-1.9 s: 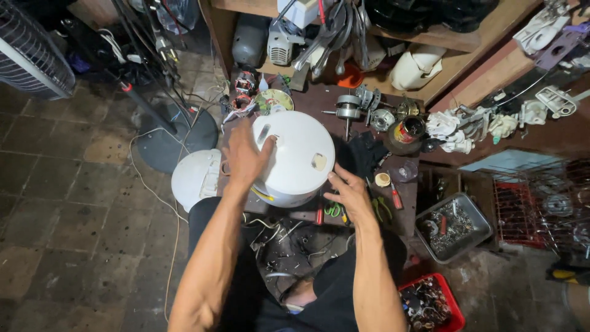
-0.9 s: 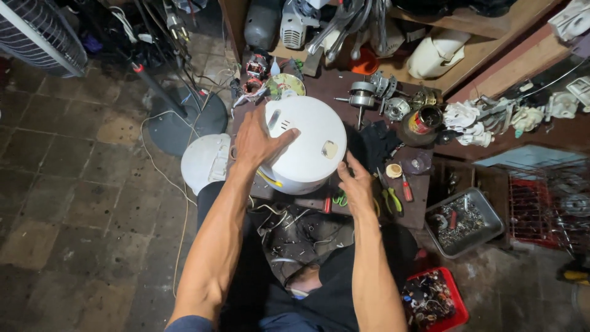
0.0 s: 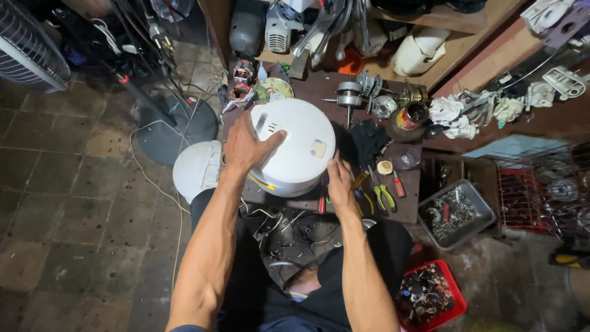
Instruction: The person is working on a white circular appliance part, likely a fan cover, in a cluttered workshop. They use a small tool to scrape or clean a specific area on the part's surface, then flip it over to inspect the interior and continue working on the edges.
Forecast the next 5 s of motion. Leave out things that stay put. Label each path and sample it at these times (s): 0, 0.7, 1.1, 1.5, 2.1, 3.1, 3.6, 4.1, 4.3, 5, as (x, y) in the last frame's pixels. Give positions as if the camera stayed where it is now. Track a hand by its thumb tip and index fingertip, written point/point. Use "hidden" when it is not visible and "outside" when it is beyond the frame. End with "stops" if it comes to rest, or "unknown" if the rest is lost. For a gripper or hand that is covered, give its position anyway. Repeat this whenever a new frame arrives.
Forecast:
white round cooker lid cover: (292, 140) (295, 140) (294, 139) (293, 140) (292, 139) (290, 139) (287, 137) (260, 186) (274, 227) (273, 214)
left hand: (284, 135)/(253, 116) (285, 131)/(253, 114) (284, 132)/(254, 117) (284, 133)/(254, 118) (280, 132)/(254, 115) (277, 131)/(253, 117) (277, 129)/(247, 112) (222, 124)/(233, 133) (287, 157)/(295, 136) (302, 162)/(311, 153)
right hand: (333, 162)/(337, 149) (326, 167)/(333, 148) (325, 168)/(332, 149) (326, 168)/(332, 147) (326, 168)/(332, 147) (315, 148)/(330, 147) (323, 146)/(331, 143) (321, 154)/(328, 140) (319, 152)/(332, 143) (318, 149)/(333, 151)

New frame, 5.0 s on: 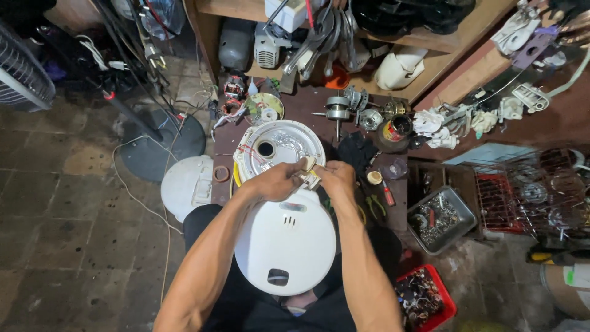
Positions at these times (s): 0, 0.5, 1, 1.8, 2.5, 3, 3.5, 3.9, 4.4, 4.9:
white round cooker lid cover: (286, 242) (286, 242) (286, 242) (286, 242) (286, 242) (268, 218) (256, 209) (258, 187) (266, 185) (256, 168)
white rice cooker body with yellow handle: (280, 160) (280, 160) (280, 160) (280, 160) (280, 160) (258, 151) (270, 146) (283, 145) (289, 147) (275, 152)
small cream latch button: (309, 164) (306, 164) (314, 159) (308, 167) (296, 163) (278, 155) (285, 143) (297, 138) (300, 140) hidden
left hand: (301, 179)/(309, 169) (304, 176)/(303, 160) (314, 183)/(310, 158) (304, 181)/(295, 160) (294, 176)/(288, 159) (277, 156)/(276, 161) (287, 142)/(283, 151) (300, 138)/(299, 131) (298, 114)/(291, 122) (220, 103)/(240, 120)
right hand: (314, 164)/(328, 165) (314, 167)/(325, 163) (321, 165)/(317, 159) (312, 171)/(314, 164) (303, 172)/(307, 165) (295, 151)/(298, 143) (303, 137)/(319, 130) (306, 136)/(314, 134) (302, 141)/(316, 140) (302, 135)/(317, 137)

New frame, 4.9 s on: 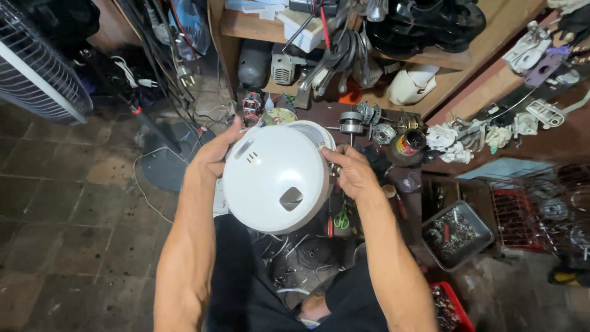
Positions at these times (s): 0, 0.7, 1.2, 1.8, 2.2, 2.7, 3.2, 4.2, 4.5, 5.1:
white round cooker lid cover: (276, 179) (282, 151) (290, 153) (289, 156) (290, 156) (293, 156) (291, 155) (292, 158) stops
white rice cooker body with yellow handle: (297, 164) (289, 183) (291, 182) (294, 185) (294, 186) (296, 186) (294, 186) (291, 186) stops
left hand: (244, 118)/(261, 134) (242, 121)/(244, 137) (278, 137)/(271, 122) (316, 148)/(305, 150) (321, 149)/(311, 155) (324, 155)/(314, 159) (324, 157)/(316, 156) (316, 160)/(311, 154) (315, 164)/(309, 159) (316, 168)/(311, 160)
right hand: (320, 149)/(334, 150) (324, 158)/(334, 153) (324, 155)/(335, 152) (326, 160)/(335, 155) (326, 159)/(334, 154) (328, 161)/(333, 151) (337, 157)/(337, 150) (336, 163)/(339, 158) (336, 166)/(340, 161) (335, 167)/(344, 158)

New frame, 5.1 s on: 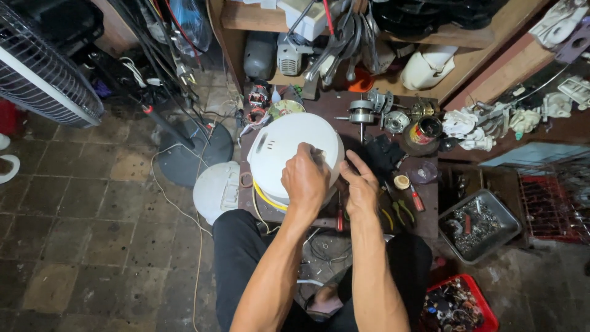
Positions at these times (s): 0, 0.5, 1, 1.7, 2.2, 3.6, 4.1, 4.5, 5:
left hand: (318, 163)/(313, 155) (323, 165)/(316, 160) (334, 160)/(320, 158) (310, 167)/(304, 158) (273, 173)/(252, 167) (331, 168)/(324, 172) (332, 169)/(317, 169) (327, 165)/(318, 169) (324, 161)/(319, 169)
right hand: (341, 160)/(350, 151) (333, 155)/(348, 155) (333, 156)/(346, 156) (334, 160)/(344, 161) (336, 161)/(342, 162) (336, 161)/(346, 160) (333, 162)/(341, 159) (327, 161)/(338, 160) (330, 164)/(337, 165)

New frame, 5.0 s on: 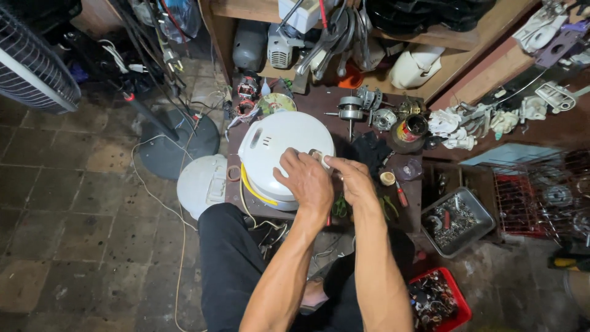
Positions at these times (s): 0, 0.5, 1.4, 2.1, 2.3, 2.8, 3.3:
left hand: (315, 155)/(310, 163) (320, 157)/(308, 163) (316, 158)/(312, 167) (300, 163)/(290, 161) stops

